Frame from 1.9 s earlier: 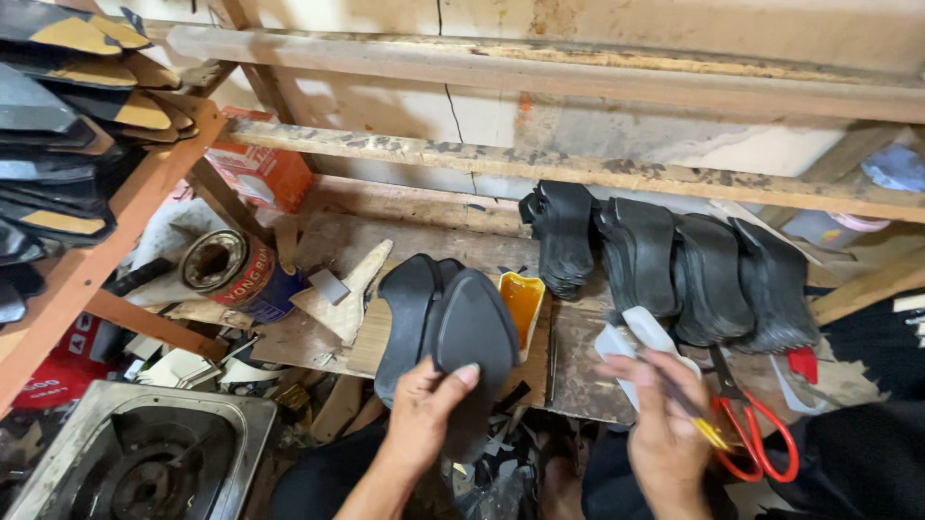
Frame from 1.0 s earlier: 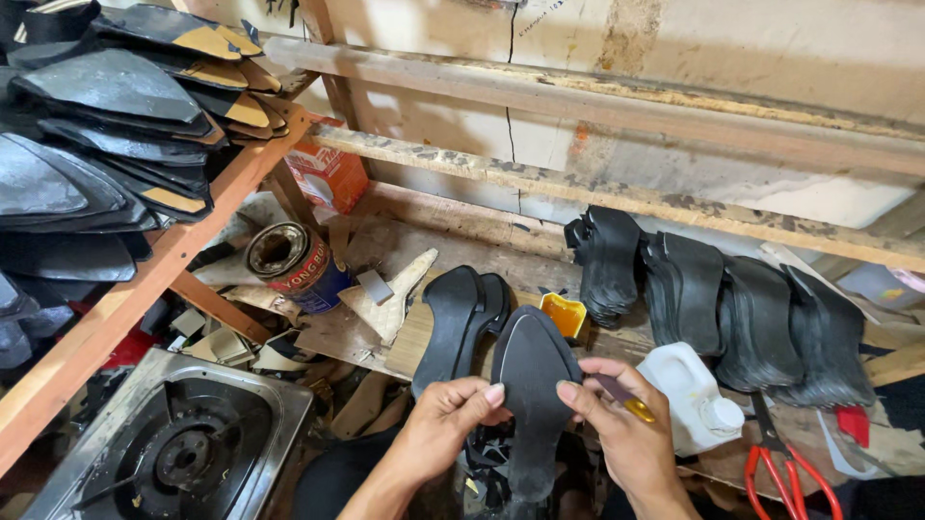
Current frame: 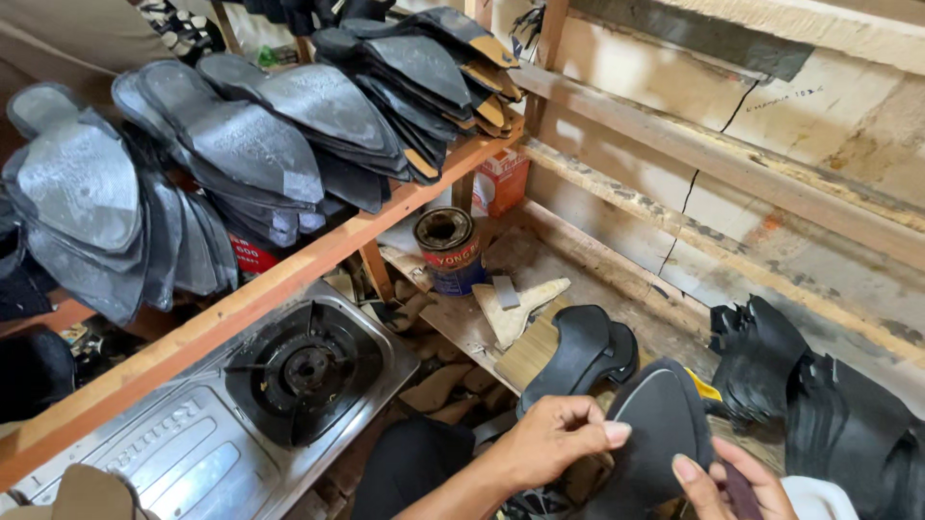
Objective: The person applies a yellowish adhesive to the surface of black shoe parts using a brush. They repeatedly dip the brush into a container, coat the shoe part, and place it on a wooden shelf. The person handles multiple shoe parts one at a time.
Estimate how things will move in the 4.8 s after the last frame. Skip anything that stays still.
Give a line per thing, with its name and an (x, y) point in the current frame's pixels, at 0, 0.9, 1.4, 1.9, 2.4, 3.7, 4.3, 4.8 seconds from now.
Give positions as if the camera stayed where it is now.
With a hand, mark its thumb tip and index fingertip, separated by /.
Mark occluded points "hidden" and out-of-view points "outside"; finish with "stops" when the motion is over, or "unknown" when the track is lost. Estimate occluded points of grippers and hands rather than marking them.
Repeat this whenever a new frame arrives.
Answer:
black shoe sole piece: (650, 455) (584, 441) (572, 435) (573, 443) (585, 445) (597, 481) (610, 478) (607, 481)
brush with purple and yellow handle: (737, 488) (828, 476) (743, 417) (713, 405) (706, 411) (745, 448) (755, 444) (769, 504)
left hand: (621, 437)/(609, 445) (585, 400)/(591, 387) (576, 397)/(582, 390) (577, 404)/(586, 395) (587, 414)/(599, 399) (604, 449)/(620, 422) (619, 440)/(635, 415) (612, 436)/(627, 416)
right hand: (685, 464)/(713, 452) (791, 464)/(785, 449) (716, 420)/(731, 426) (694, 414)/(711, 417) (692, 418)/(708, 423) (704, 454)/(715, 443) (717, 452)/(724, 439) (726, 508)/(733, 489)

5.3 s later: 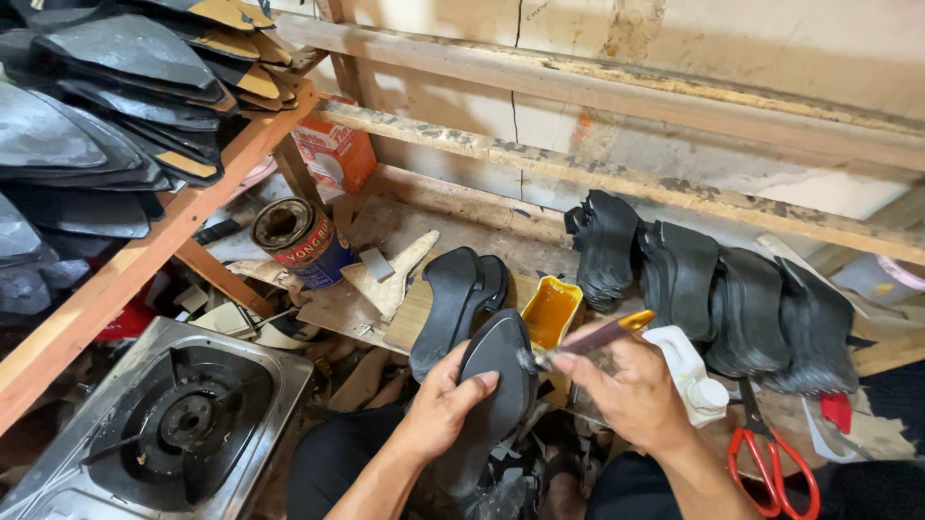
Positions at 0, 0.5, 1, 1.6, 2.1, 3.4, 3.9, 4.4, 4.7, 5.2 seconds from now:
black shoe sole piece: (491, 402) (491, 401) (487, 390) (482, 406) (512, 482) (490, 359) (490, 344) (484, 325) (462, 311) (445, 308)
brush with purple and yellow handle: (590, 339) (601, 354) (590, 375) (605, 305) (563, 296) (607, 339) (591, 339) (583, 351) (589, 390) (563, 420)
left hand: (494, 378)/(506, 347) (489, 369)/(503, 333) (482, 358)/(493, 330) (463, 362)/(461, 334) (511, 481)/(520, 458) (481, 369)/(480, 358) (476, 347)/(472, 335) (478, 335)/(477, 319) (458, 324)/(454, 309) (446, 323)/(439, 310)
right hand: (564, 354)/(567, 340) (573, 370)/(574, 356) (568, 382)/(570, 369) (579, 318)/(587, 310) (543, 310)/(558, 308) (570, 356)/(574, 341) (563, 362)/(562, 347) (557, 366)/(559, 353) (553, 395)/(565, 378) (525, 410)/(539, 398)

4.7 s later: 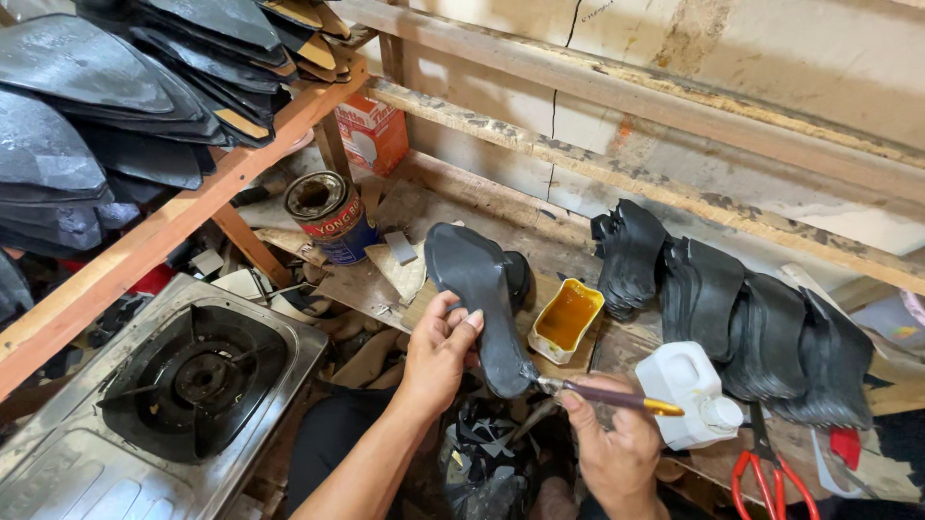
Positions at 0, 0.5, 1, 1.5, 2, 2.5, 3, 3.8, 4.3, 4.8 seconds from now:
black shoe sole piece: (484, 303) (468, 298) (471, 304) (478, 304) (508, 336) (488, 317) (504, 408) (460, 377) (472, 380) (498, 385)
brush with purple and yellow handle: (604, 394) (578, 420) (615, 407) (568, 433) (626, 353) (604, 386) (592, 337) (577, 302) (620, 311) (636, 329)
left hand: (480, 315)/(476, 300) (468, 312)/(462, 299) (470, 314)/(463, 303) (473, 315)/(462, 306) (494, 347)/(494, 331) (491, 347)/(484, 319) (445, 429)/(466, 408) (448, 422)/(451, 390) (453, 426)/(462, 388) (471, 434)/(489, 390)
right hand: (568, 395)/(581, 380) (540, 406)/(556, 396) (566, 398)/(580, 384) (541, 421)/(556, 406) (586, 364)/(592, 348) (579, 397)/(609, 360) (573, 377)/(588, 317) (566, 309)/(572, 316) (610, 314)/(606, 313) (592, 331)/(607, 317)

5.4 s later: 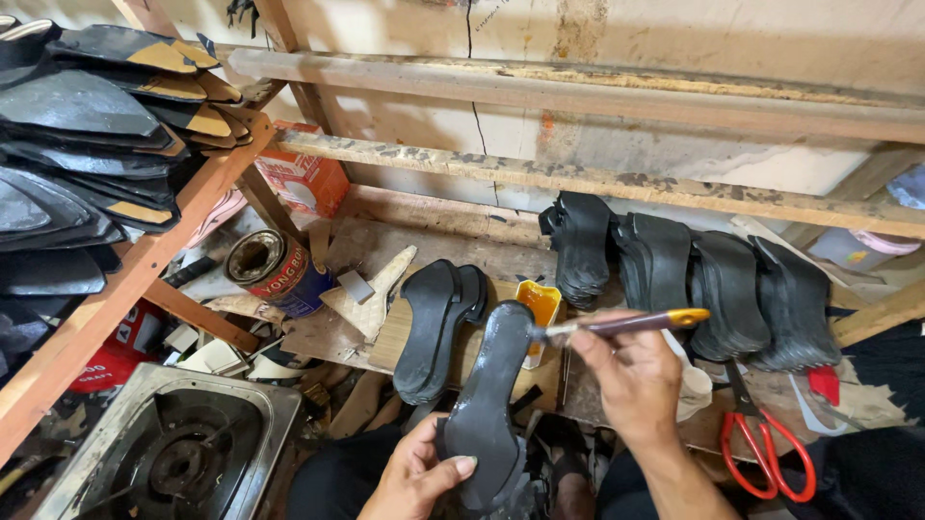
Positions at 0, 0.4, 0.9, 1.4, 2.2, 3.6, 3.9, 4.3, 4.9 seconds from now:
black shoe sole piece: (487, 404) (488, 399) (479, 393) (470, 376) (458, 352) (451, 361) (443, 361) (455, 371) (480, 411)
brush with purple and yellow handle: (619, 325) (591, 353) (553, 382) (577, 368) (570, 405) (588, 421) (584, 447) (601, 417) (528, 383)
left hand: (469, 460)/(475, 425) (472, 460)/(476, 422) (469, 447)/(470, 410) (466, 411)/(465, 378) (465, 369)/(456, 342) (453, 387)/(446, 356) (447, 380)/(438, 351) (459, 411)/(452, 378) (465, 468)/(476, 413)
right hand: (574, 344)/(583, 327) (552, 361)/(561, 343) (538, 404)/(537, 388) (537, 392)/(539, 376) (521, 422)/(527, 402) (547, 431)/(550, 413) (532, 454)/(542, 437) (557, 430)/(563, 409) (504, 381)/(505, 364)

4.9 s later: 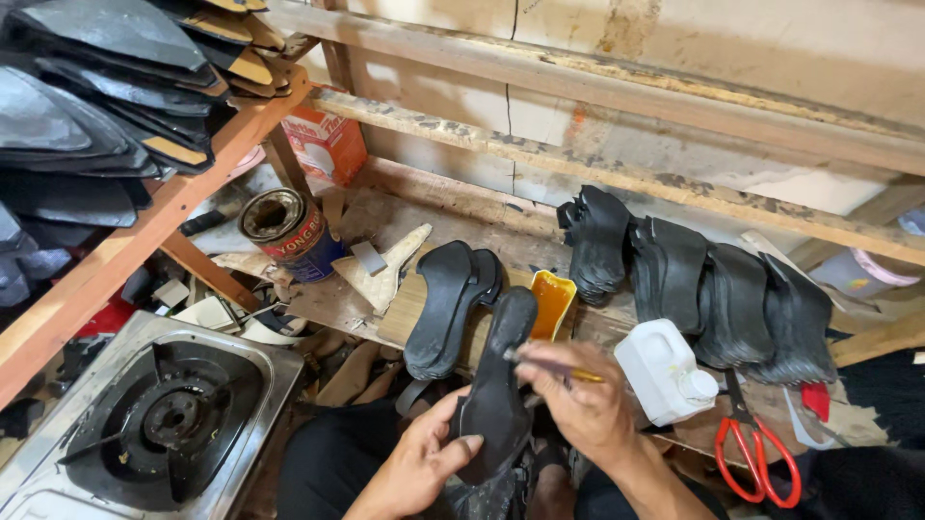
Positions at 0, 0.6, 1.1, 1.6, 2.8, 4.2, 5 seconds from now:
black shoe sole piece: (496, 390) (459, 380) (480, 381) (489, 381) (496, 376) (435, 360) (481, 398)
brush with purple and yellow handle: (554, 365) (555, 302) (558, 325) (539, 355) (577, 387) (593, 310) (536, 326)
left hand: (478, 443)/(491, 392) (439, 433)/(448, 374) (457, 441)/(471, 380) (466, 439)/(478, 379) (470, 416)/(491, 369) (383, 384)/(412, 358) (424, 418)/(454, 393)
right hand: (530, 362)/(532, 345) (542, 310)/(552, 307) (540, 341)/(539, 333) (517, 370)/(517, 361) (538, 401)/(538, 386) (580, 323)/(577, 319) (520, 352)/(515, 341)

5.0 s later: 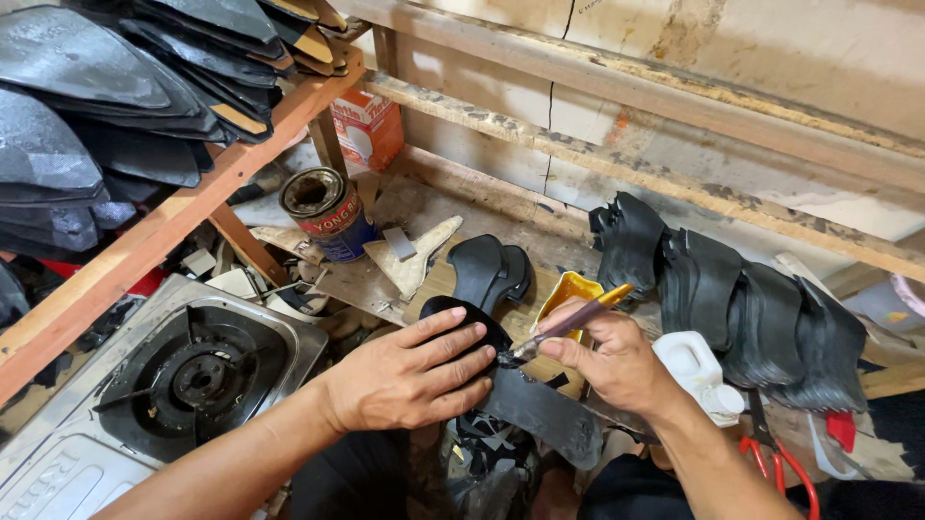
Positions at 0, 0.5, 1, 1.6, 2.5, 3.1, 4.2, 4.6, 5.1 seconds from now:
black shoe sole piece: (509, 387) (494, 376) (477, 352) (479, 340) (457, 315) (480, 317) (511, 343) (512, 350) (523, 360)
brush with purple and yellow handle: (567, 324) (609, 343) (663, 364) (655, 385) (590, 305) (621, 314) (574, 392) (570, 393) (651, 352)
left hand: (452, 401)/(483, 379) (439, 392)/(473, 369) (423, 373)/(458, 348) (430, 369)/(465, 340) (397, 361)/(417, 323) (446, 387)/(467, 350) (484, 401)/(502, 367) (484, 408)/(500, 377) (484, 425)/(504, 390)
right hand: (549, 347)/(544, 336) (594, 367)/(585, 358) (632, 380)/(628, 369) (614, 392)/(615, 379) (574, 315)/(589, 321) (602, 317)/(604, 317) (549, 376)/(560, 362) (552, 398)/(553, 387) (616, 356)/(622, 346)

